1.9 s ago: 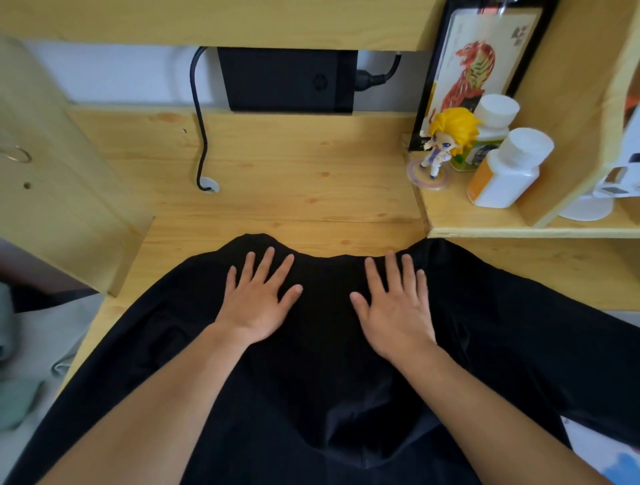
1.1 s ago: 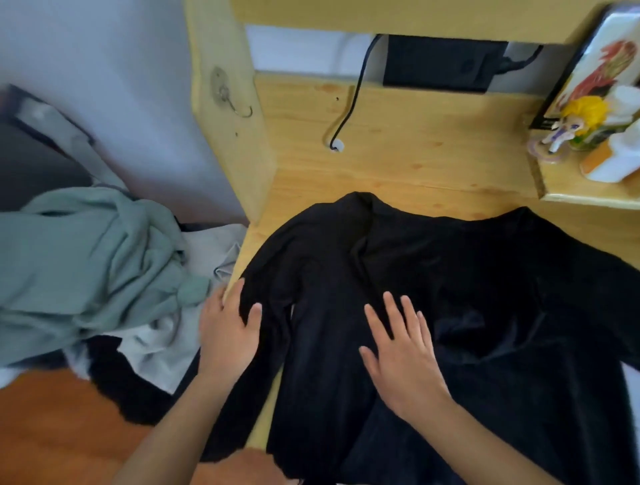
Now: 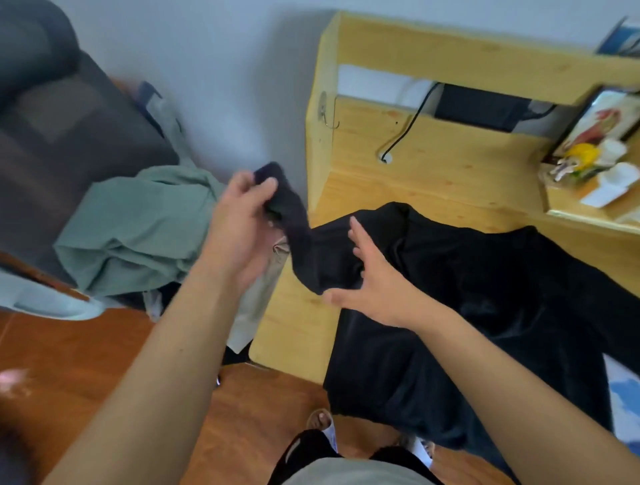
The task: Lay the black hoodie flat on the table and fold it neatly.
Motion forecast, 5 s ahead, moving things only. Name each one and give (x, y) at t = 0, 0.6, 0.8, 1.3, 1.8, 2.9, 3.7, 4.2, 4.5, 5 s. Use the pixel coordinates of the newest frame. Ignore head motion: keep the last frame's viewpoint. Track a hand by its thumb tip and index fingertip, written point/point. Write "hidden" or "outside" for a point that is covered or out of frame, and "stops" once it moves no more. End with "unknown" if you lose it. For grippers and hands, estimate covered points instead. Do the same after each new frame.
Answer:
black hoodie: (465, 325) (450, 327) (447, 326) (436, 321) (445, 325) (436, 319) (426, 312) (430, 315) (446, 320) (480, 326)
left hand: (280, 187)/(274, 188) (384, 261)/(352, 256) (349, 248)/(345, 256) (335, 278)/(362, 247) (335, 280)/(352, 250) (393, 288)/(391, 263) (348, 333)/(343, 306) (383, 347)/(380, 317) (492, 389)/(499, 352) (503, 401)/(497, 370)
right hand: (324, 288)/(344, 230) (467, 49)/(432, 75) (510, 72)/(482, 82) (517, 344)/(516, 352) (526, 443)/(527, 449) (439, 370)/(453, 347) (447, 382)/(457, 357) (543, 371)/(542, 364) outside outside

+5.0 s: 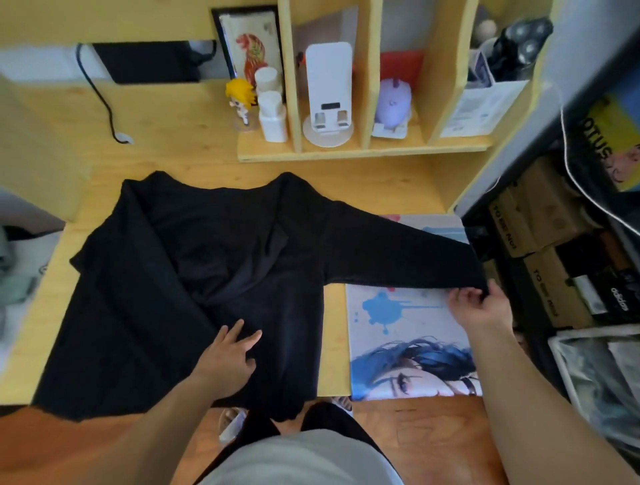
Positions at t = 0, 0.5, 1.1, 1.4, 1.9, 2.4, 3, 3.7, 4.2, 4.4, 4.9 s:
black hoodie: (200, 295) (201, 306) (197, 305) (183, 305) (202, 301) (199, 301) (204, 297) (204, 308) (202, 301) (185, 307) (181, 314)
left hand: (251, 356)/(258, 326) (134, 318)/(158, 308) (174, 358)/(165, 371) (93, 352)/(99, 348) (151, 340)/(148, 338) (124, 357)/(121, 369) (200, 350)/(198, 321) (204, 271)/(203, 246) (91, 371)/(90, 349) (85, 404)/(86, 374) (112, 359)/(112, 338)
right hand: (488, 278)/(480, 282) (285, 313)/(300, 327) (301, 289)/(308, 260) (299, 283)/(319, 259) (295, 245)/(280, 213) (294, 217)/(299, 197) (250, 249)/(263, 222) (206, 253)/(212, 230) (208, 260)/(219, 236) (205, 278)/(220, 252) (254, 337)/(277, 305)

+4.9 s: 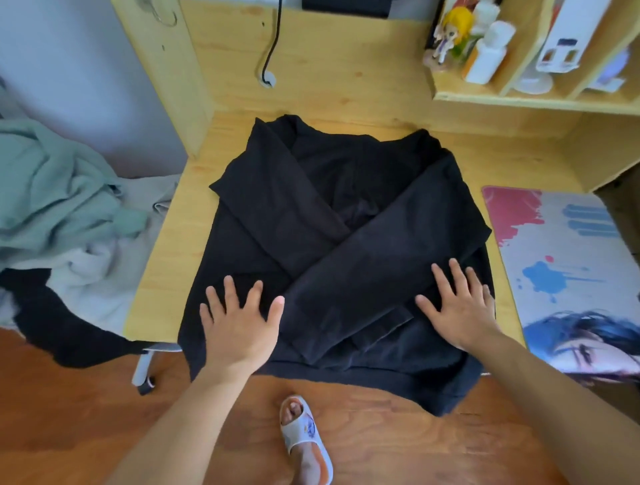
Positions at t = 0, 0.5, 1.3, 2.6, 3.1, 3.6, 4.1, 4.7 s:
black hoodie: (340, 260) (335, 258) (346, 239) (353, 238) (349, 240) (357, 236) (358, 238) (350, 230)
left hand: (277, 296)/(257, 279) (265, 227)/(252, 219) (309, 228)/(313, 205) (228, 247)/(216, 228) (206, 252)/(192, 259) (190, 264)/(196, 278) (207, 304)/(196, 270) (202, 279)/(184, 287)
right hand: (419, 293)/(438, 263) (394, 331)/(402, 331) (412, 269)/(438, 250) (341, 254)/(347, 228) (352, 255)/(358, 229) (299, 242)/(300, 219) (252, 282)/(251, 248) (203, 192)/(235, 183)

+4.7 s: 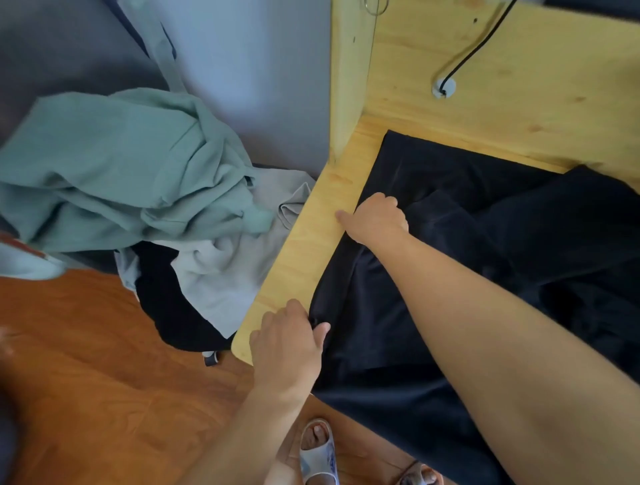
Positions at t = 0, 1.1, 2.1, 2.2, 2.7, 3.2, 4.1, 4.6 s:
black hoodie: (520, 310) (488, 308) (527, 356) (530, 359) outside (627, 383) (516, 331) (508, 329)
left hand: (324, 316)/(303, 319) (367, 343)/(363, 299) (335, 392)/(336, 387) (331, 388)/(334, 384) outside (382, 184)/(414, 194) (366, 354)/(373, 370) (334, 339)/(327, 340)
right hand: (340, 210)/(374, 205) (630, 484)/outside outside outside outside outside outside outside

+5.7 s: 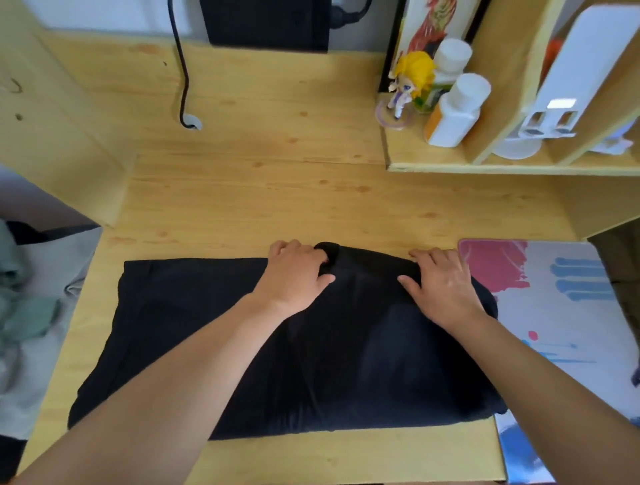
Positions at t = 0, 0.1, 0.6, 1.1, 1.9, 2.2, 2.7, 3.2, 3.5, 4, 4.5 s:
black hoodie: (305, 342) (308, 345) (301, 343) (298, 341) (304, 336) (303, 340) (294, 337) (286, 342) (293, 342) stops
left hand: (332, 268)/(323, 259) (337, 277)/(326, 280) (324, 257)/(319, 232) (346, 296)/(338, 257) (351, 246)/(359, 245) (352, 246)/(344, 244) (382, 296)/(382, 264) (398, 353)/(396, 310) (393, 357)/(391, 312) (393, 359)/(391, 312) (399, 344)/(397, 305)
right hand: (405, 278)/(419, 260) (412, 274)/(421, 265) (409, 261)/(411, 244) (384, 276)/(395, 251) (445, 281)/(444, 278) (438, 272)/(445, 274) (393, 309)/(405, 278) (502, 321)/(503, 313) (521, 305)/(519, 307) (484, 317)/(486, 295) (408, 304)/(419, 275)

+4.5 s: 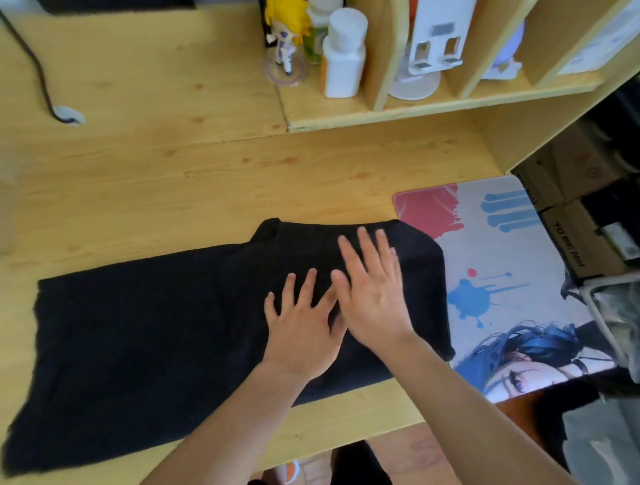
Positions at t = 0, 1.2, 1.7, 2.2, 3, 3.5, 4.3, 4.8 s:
black hoodie: (235, 335) (235, 335) (198, 360) (169, 382) (287, 320) (288, 316) (304, 336) (291, 342)
left hand: (343, 309)/(336, 271) (81, 380)/(29, 358) outside outside (262, 434)/(223, 378) (234, 429)/(202, 394) (284, 370)/(267, 330) (306, 420)/(296, 374)
right hand: (343, 268)/(351, 237) (208, 356)/(226, 311) (141, 388)/(154, 338) (180, 403)/(192, 352) (315, 296)/(322, 290) (336, 272)/(336, 261) (376, 359)/(379, 356) (290, 319)/(293, 276)

